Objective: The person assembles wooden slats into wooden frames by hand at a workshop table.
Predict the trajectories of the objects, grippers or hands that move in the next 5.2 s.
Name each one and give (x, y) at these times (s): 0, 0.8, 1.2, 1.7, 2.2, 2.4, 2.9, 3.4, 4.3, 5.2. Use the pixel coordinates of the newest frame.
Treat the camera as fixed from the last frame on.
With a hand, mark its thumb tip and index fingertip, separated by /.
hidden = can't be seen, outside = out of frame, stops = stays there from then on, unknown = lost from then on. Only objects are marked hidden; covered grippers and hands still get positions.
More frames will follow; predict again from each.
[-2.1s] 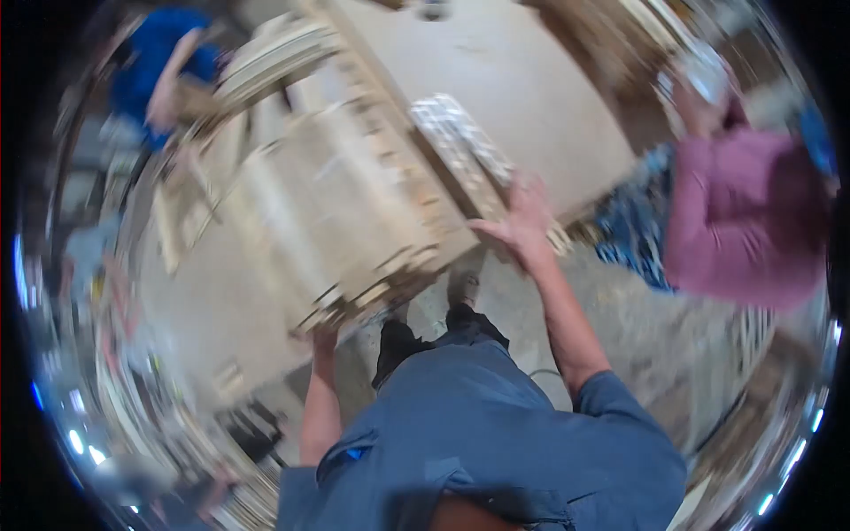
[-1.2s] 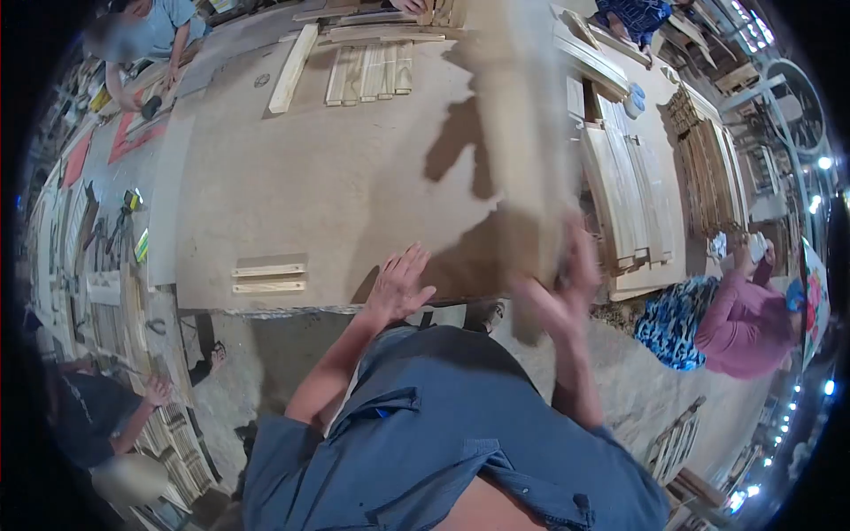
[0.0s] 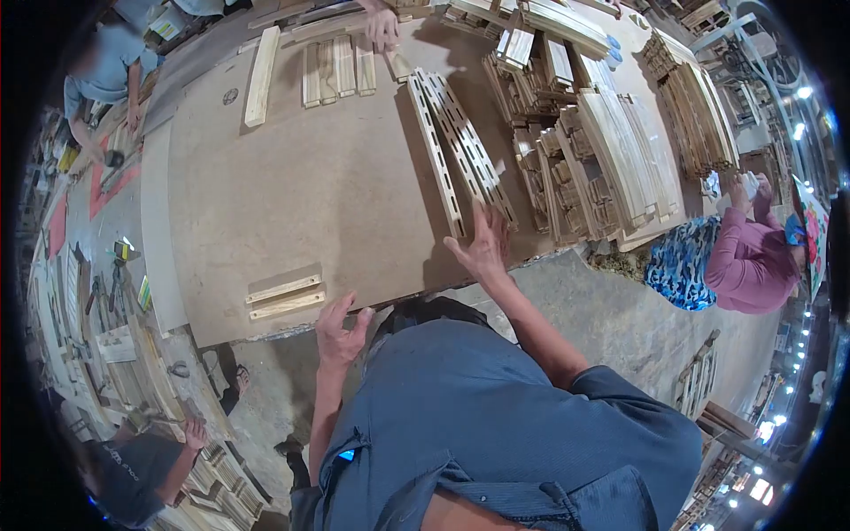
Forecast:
long slotted wooden rail: (436, 153) (284, 208) (228, 232) (207, 214) (257, 305) stops
long slotted wooden rail: (452, 149) (282, 216) (232, 241) (245, 241) stops
bundle of wooden slats: hidden hidden hidden hidden hidden hidden (617, 157) (636, 159) (633, 161) (626, 163)
left hand: (366, 312)/(352, 295) (289, 318)/(277, 301) (225, 312)/(219, 301) (181, 274)/(157, 256) (257, 316)/(244, 304) (258, 316)/(247, 294) (315, 283)/(308, 252) (618, 173)/(601, 187) (626, 177)/(601, 172) (620, 174)/(600, 164)
right hand: (450, 240)/(482, 200) (344, 254)/(335, 226) (274, 235)/(285, 228) (266, 212)/(284, 214) (318, 293)/(326, 281) (318, 300)/(328, 286) (542, 240)/(545, 237) (658, 218)/(642, 219) (661, 218)/(644, 223) (668, 209)/(654, 218)

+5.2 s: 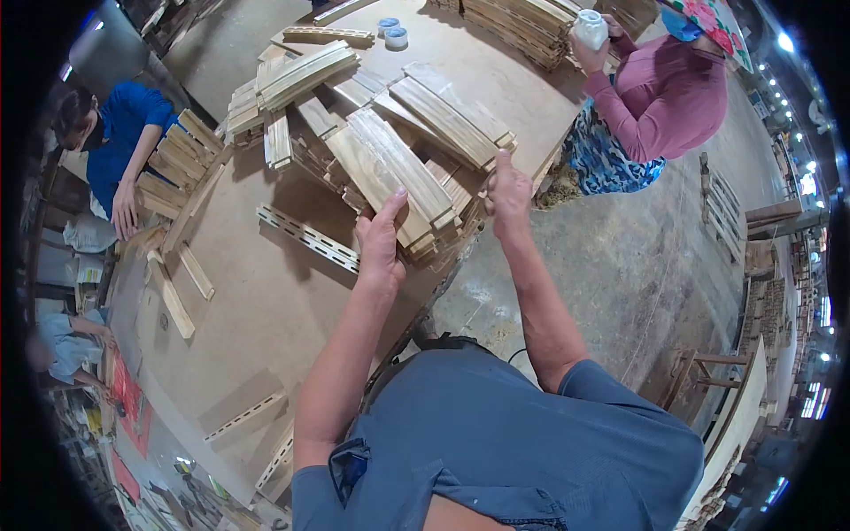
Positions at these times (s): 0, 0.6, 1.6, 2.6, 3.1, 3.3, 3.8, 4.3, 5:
bundle of wooden slats: (392, 179) (356, 216) (229, 362) (223, 407) stops
flat wooden slat: hidden hidden hidden (243, 442) (259, 472) (285, 442) (273, 456) stops
flat wooden slat: hidden hidden hidden hidden hidden hidden (207, 398) (261, 447) (267, 454)
left hand: (400, 191)/(392, 188) (384, 225)/(395, 230) (239, 369)/(228, 366) (281, 427)/(276, 415) (295, 446)/(280, 434) (303, 440)/(296, 431) (242, 436)/(238, 426) (289, 443)/(285, 438) (297, 452)/(284, 443)
right hand: (499, 155)/(492, 178) (426, 249)/(429, 245) (264, 358)/(277, 352) (248, 433)/(232, 414) (277, 469)/(266, 463) (276, 466)/(268, 445) (217, 412)/(200, 379) (245, 462)/(237, 455) (267, 492)/(270, 476)

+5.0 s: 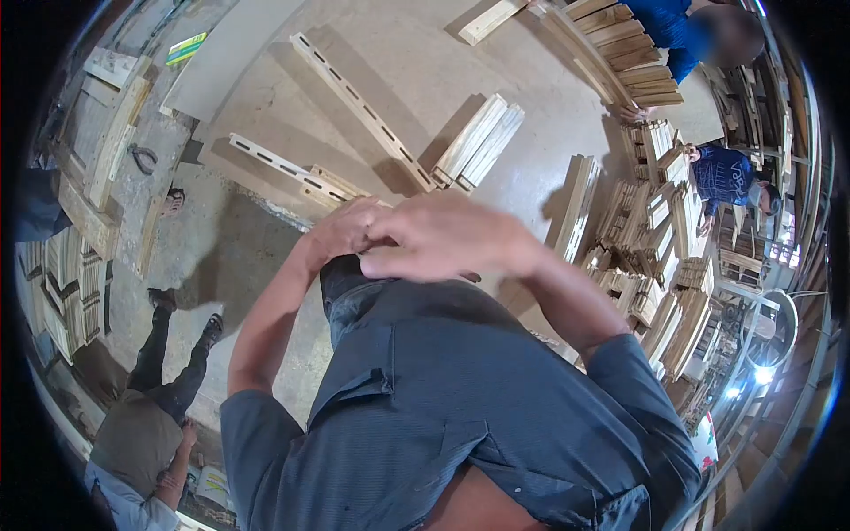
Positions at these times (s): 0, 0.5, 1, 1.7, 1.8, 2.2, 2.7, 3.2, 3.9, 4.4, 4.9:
flat wooden slat: hidden (485, 160) (389, 162) (366, 201) (363, 208) stops
flat wooden slat: hidden hidden hidden hidden hidden hidden (479, 125) (327, 165) (327, 179) (327, 188) (327, 188)
left hand: (389, 250)/(399, 228) (368, 214)/(378, 184) (372, 202)/(374, 186) (355, 220)/(359, 201) (355, 222)/(361, 205) (330, 219)/(354, 191) (338, 190)/(336, 157) (332, 192)/(339, 189) (314, 208)/(341, 184) (272, 220)/(273, 189) (291, 229)/(292, 200)
right hand: (381, 265)/(398, 253) (507, 117)/(517, 119) (403, 160)/(407, 130) (367, 207)/(381, 196) (363, 216)/(377, 209) (477, 74)/(489, 79) (486, 78)/(503, 71) (307, 146)/(319, 137) (286, 195)/(276, 189) (464, 152)/(504, 111) (486, 159)/(499, 136)

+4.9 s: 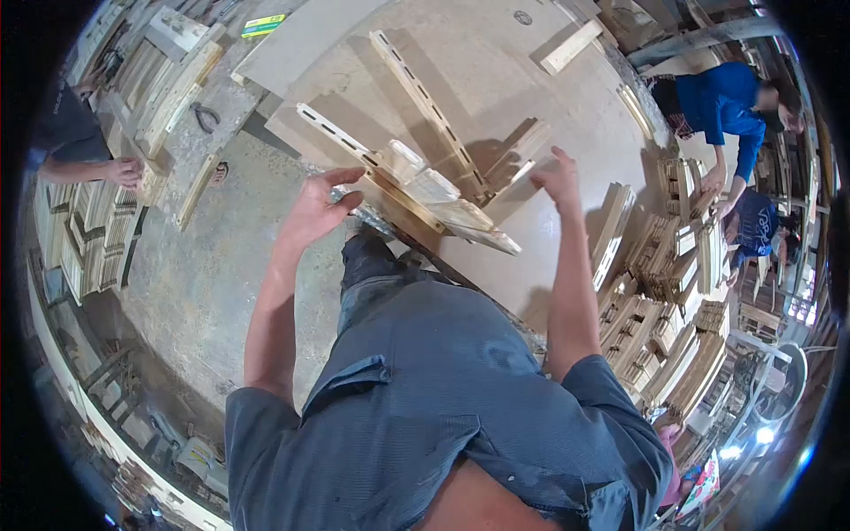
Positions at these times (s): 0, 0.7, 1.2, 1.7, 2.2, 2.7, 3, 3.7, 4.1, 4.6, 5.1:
flat wooden slat: (518, 190) (374, 121) (373, 133) (371, 144) (371, 144) (371, 144) (371, 144) hidden hidden hidden hidden
flat wooden slat: hidden hidden hidden (496, 210) (527, 176) (332, 100) (325, 103) (312, 116) (334, 118) stops
flat wooden slat: hidden hidden hidden hidden hidden hidden hidden hidden hidden (535, 148) (340, 50)
left hand: (355, 197)/(360, 172) (364, 157)/(378, 149) (356, 160)/(367, 155) (323, 166)/(331, 137) (321, 137)/(330, 116) (337, 133)/(344, 128) (335, 134)/(350, 126) (325, 138)/(340, 123) (322, 137)/(334, 117) (299, 118)/(304, 100) (313, 90)/(335, 74)
right hand: (536, 170)/(548, 153) (370, 111)/(370, 96) (339, 127)/(342, 120) (497, 186)/(536, 160) (557, 154)/(561, 146) (331, 86)/(343, 72) (327, 83)/(334, 75) (310, 110)/(302, 105) (390, 29)/(416, 53) (543, 113)/(580, 101) (320, 15)/outside

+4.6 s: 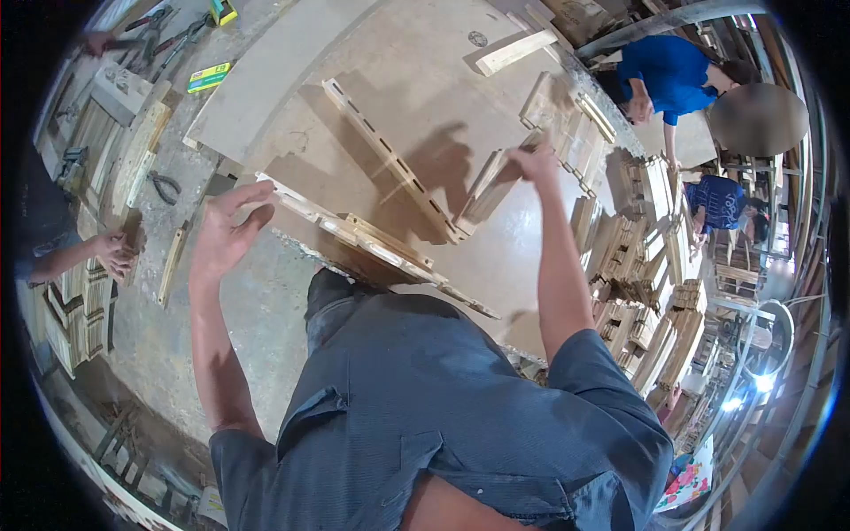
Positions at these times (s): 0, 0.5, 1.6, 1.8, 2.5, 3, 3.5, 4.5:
long slotted wooden rail: (335, 226) (335, 226) (335, 226) (335, 226) (335, 226) (335, 226) (335, 226) (313, 232)
flat wooden slat: (502, 183) (300, 142) (271, 191) (274, 197) (293, 189) (293, 189) (293, 189) hidden
flat wooden slat: (481, 186) (481, 186) (481, 186) (481, 186) (477, 188) (262, 46) (235, 153) hidden
left hand: (268, 211)/(269, 188) (278, 184)/(297, 157) (269, 210)/(278, 187) (272, 208)/(282, 190) (221, 214)/(224, 192) (254, 138)/(263, 110) (255, 183)/(271, 176) (258, 199)/(267, 176)
right hand: (508, 150)/(544, 130) (274, 119)/(297, 91) (238, 180)/(243, 171) (239, 192)/(244, 183) (475, 168)/(505, 151) (259, 69)/(279, 41) (226, 132)/(222, 116) (375, 262)/(388, 261)

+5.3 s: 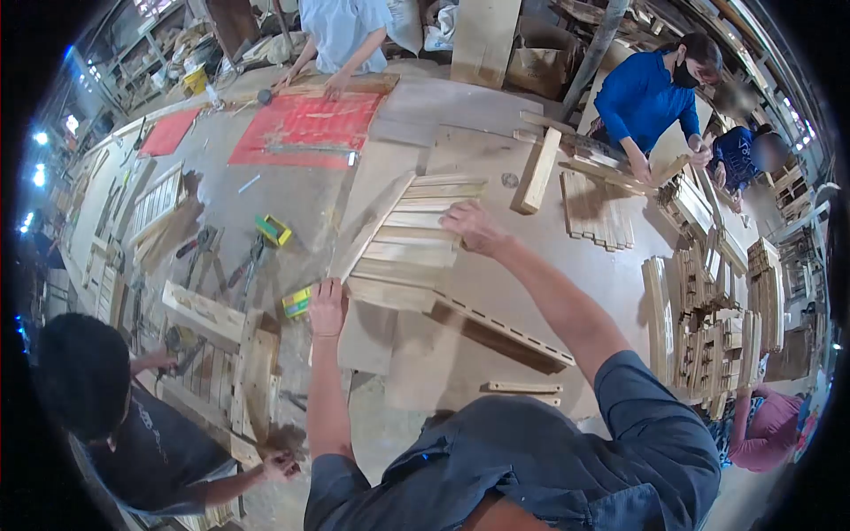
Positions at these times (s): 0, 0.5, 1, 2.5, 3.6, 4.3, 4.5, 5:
long slotted wooden rail: (373, 226) (366, 187) (363, 202) hidden hidden hidden hidden hidden
long slotted wooden rail: (505, 332) (483, 316) (449, 207) (523, 212) hidden hidden hidden hidden
long slotted wooden rail: (655, 319) (655, 319) (655, 319) (655, 319) (586, 309) (533, 389) (540, 397) (574, 405)
long slotted wooden rail: (664, 319) (664, 319) (664, 319) (664, 319) (577, 301) stops
flat wooden slat: (392, 295) (388, 263) (391, 259) hidden hidden hidden hidden hidden
flat wooden slat: (398, 273) (393, 242) (396, 240) hidden hidden hidden hidden hidden
flat wooden slat: (408, 254) (400, 224) (401, 222) hidden hidden hidden hidden hidden
flat wooden slat: (414, 236) (405, 208) (407, 206) hidden hidden hidden hidden hidden
flat wooden slat: (420, 219) (411, 192) (412, 190) hidden hidden hidden hidden hidden
flat wooden slat: (428, 204) (417, 178) (417, 176) hidden hidden hidden hidden hidden
flat wooden slat: (441, 191) (421, 163) (421, 162) hidden hidden hidden hidden hidden
flat wooden slat: (448, 179) (425, 150) (425, 149) hidden hidden hidden hidden hidden
left hand: (341, 295)/(337, 280) (340, 256)/(341, 239) (410, 345)/(392, 313) (551, 386)/(550, 357) (561, 306)/(557, 269) (534, 402)/(532, 391) (538, 406)/(536, 395) (603, 382)/(606, 355)
right hand: (455, 232)/(447, 225) (486, 336)/(492, 318) (443, 204)/(448, 203) (654, 366)/(667, 357) (616, 353)/(639, 337) (581, 400)/(581, 392) (581, 403)/(580, 394) (718, 375)/(724, 367)

